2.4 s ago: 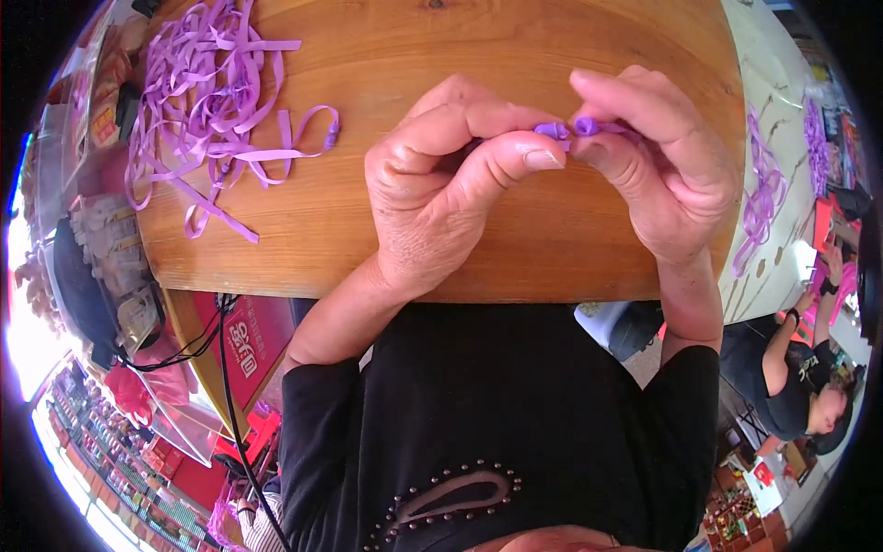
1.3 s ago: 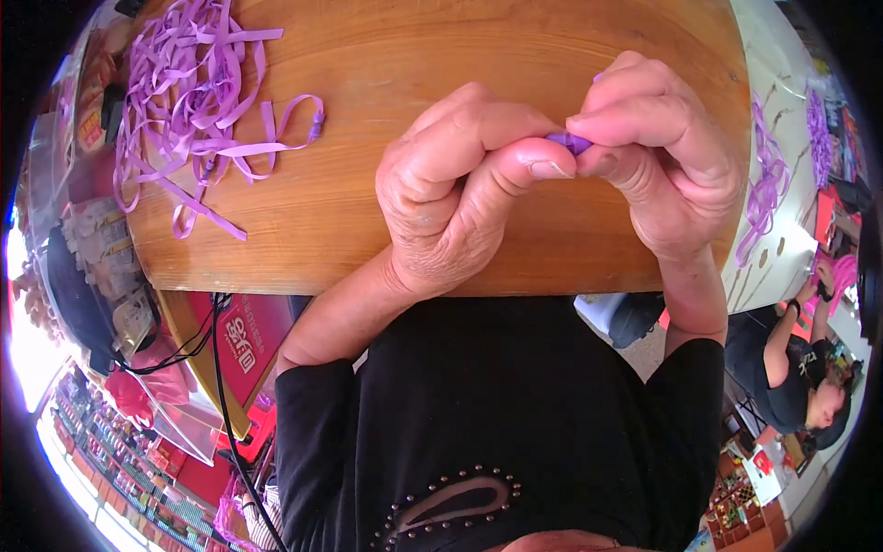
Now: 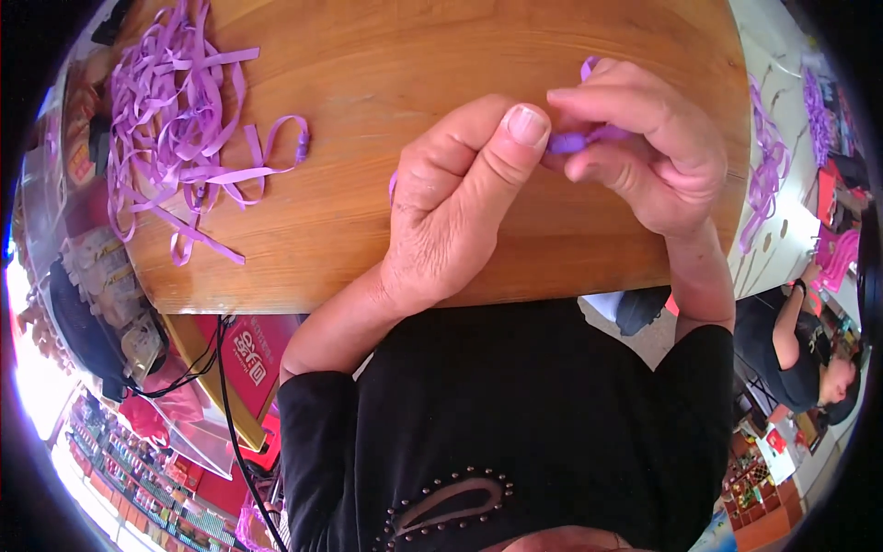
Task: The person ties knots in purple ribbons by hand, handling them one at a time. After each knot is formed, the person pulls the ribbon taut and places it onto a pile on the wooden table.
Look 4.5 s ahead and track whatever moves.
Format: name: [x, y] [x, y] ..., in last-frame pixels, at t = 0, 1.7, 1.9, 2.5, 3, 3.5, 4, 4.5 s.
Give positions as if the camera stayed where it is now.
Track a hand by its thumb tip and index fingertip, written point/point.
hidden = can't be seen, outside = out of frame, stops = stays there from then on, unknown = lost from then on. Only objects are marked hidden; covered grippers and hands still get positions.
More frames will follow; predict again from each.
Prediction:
purple ribbon with clasp: [567, 142] [182, 131] [307, 90] [429, 52] [388, 92] [385, 97] [392, 92] [517, 108]
left hand: [526, 116]/[563, 131] [169, 152]/[144, 119] [303, 119]/[283, 101] [276, 66]/[266, 16] [552, 112]/[560, 87] [622, 131]/[621, 108] [581, 107]/[580, 98] [569, 115]/[565, 106]
right hand: [570, 172]/[560, 105] [218, 113]/[166, 107] [394, 84]/[352, 17] [662, 134]/[654, 118] [640, 133]/[639, 108] [647, 122]/[653, 97] [679, 99]/[688, 69] [617, 128]/[627, 108]

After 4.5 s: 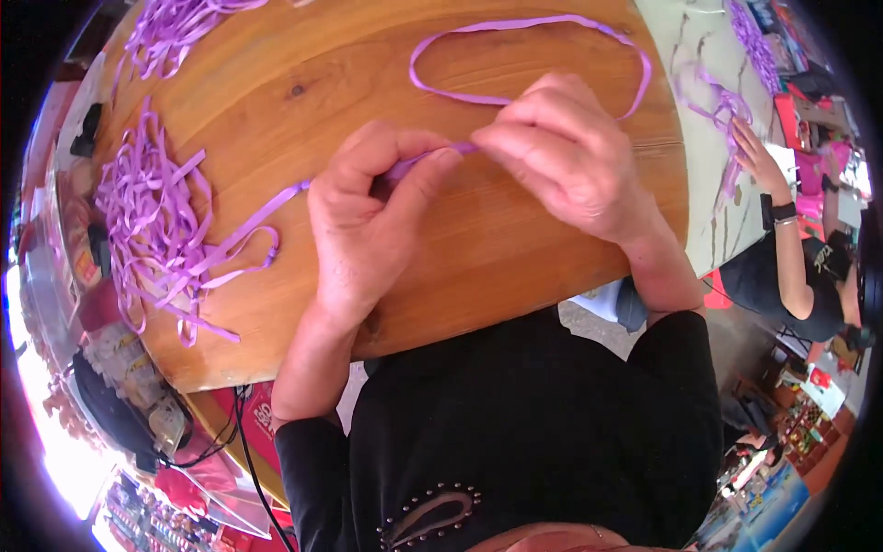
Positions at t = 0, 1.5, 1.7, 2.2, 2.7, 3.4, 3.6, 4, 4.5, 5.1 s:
purple ribbon with clasp: [400, 168] [424, 159] [416, 164] [457, 153] [466, 134] [475, 141] [449, 168] [476, 138] [481, 147] [485, 151]
left hand: [446, 158]/[440, 152] [467, 145]/[461, 131] [461, 147]/[454, 136] [461, 151]/[462, 145] [453, 145]/[455, 135] [456, 152]/[452, 132] [465, 158]/[463, 139] [450, 156]/[460, 137] [466, 160]/[474, 136] [451, 160]/[466, 148]
right hand: [501, 151]/[493, 131] [485, 141]/[458, 119] [485, 145]/[480, 113] [509, 164]/[488, 132] [507, 151]/[497, 110] [523, 160]/[511, 157] [508, 128]/[497, 138] [501, 140]/[499, 117] [506, 152]/[500, 123] [517, 160]/[509, 151]

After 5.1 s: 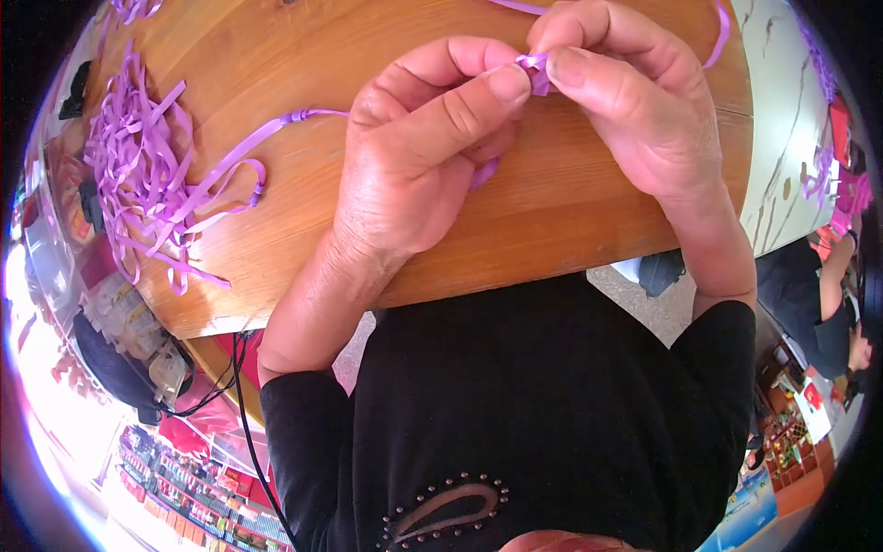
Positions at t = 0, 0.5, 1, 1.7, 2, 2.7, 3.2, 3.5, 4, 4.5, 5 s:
purple ribbon with clasp: [534, 69] [504, 60] [521, 56] [522, 50] [506, 44] [512, 62] [515, 57] [534, 69] [436, 86] [286, 56] [266, 53]
left hand: [482, 77]/[504, 64] [474, 72]/[509, 57] [486, 70]/[511, 58] [483, 65]/[506, 51] [466, 59]/[492, 47] [469, 58]/[481, 44] [493, 59]/[487, 52] [498, 72]/[506, 54] [498, 69]/[495, 56] [326, 13]/[310, 18] [296, 3]/[280, 15]
right hand: [581, 86]/[572, 70] [586, 64]/[569, 10] [562, 74]/[552, 29] [584, 41]/[592, 9] [545, 85]/[533, 41] [545, 67]/[528, 19] [552, 81]/[558, 53] [570, 70]/[566, 72] [539, 71]/[527, 25] outside outside

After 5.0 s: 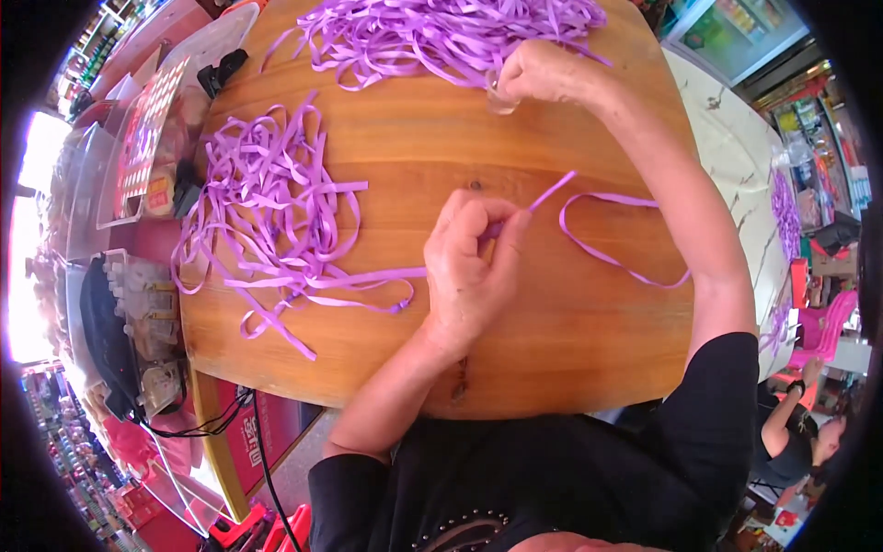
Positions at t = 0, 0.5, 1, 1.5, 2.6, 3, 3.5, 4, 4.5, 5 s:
purple ribbon with clasp: [490, 230] [486, 229] [472, 222] [494, 235] [530, 285] [522, 248] [529, 249] [515, 298] [528, 302] [526, 307]
left hand: [519, 214]/[511, 216] [519, 215]/[511, 219] [501, 202]/[497, 204] [520, 222]/[514, 228] [529, 231]/[532, 217] [552, 240]/[549, 231] [561, 243]/[552, 238] [534, 243]/[532, 237] [548, 242]/[551, 235] [553, 248]/[551, 245]
right hand: [511, 90]/[518, 93] [509, 105]/[511, 100] [531, 107]/[518, 92] [582, 237]/[576, 223] [572, 242]/[556, 218] [563, 243]/[558, 226] [569, 247]/[571, 234] [547, 260]/[557, 249] [564, 262]/[561, 228] [571, 257]/[568, 242]

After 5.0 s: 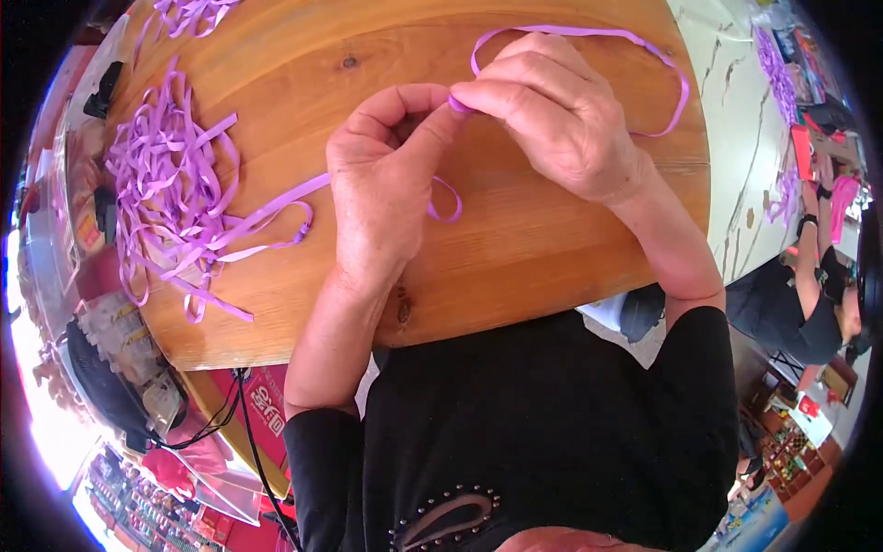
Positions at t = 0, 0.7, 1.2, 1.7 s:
right hand: [492, 109]/[472, 87] [508, 90]/[508, 66] [520, 118]/[510, 120] [527, 117]/[540, 95]

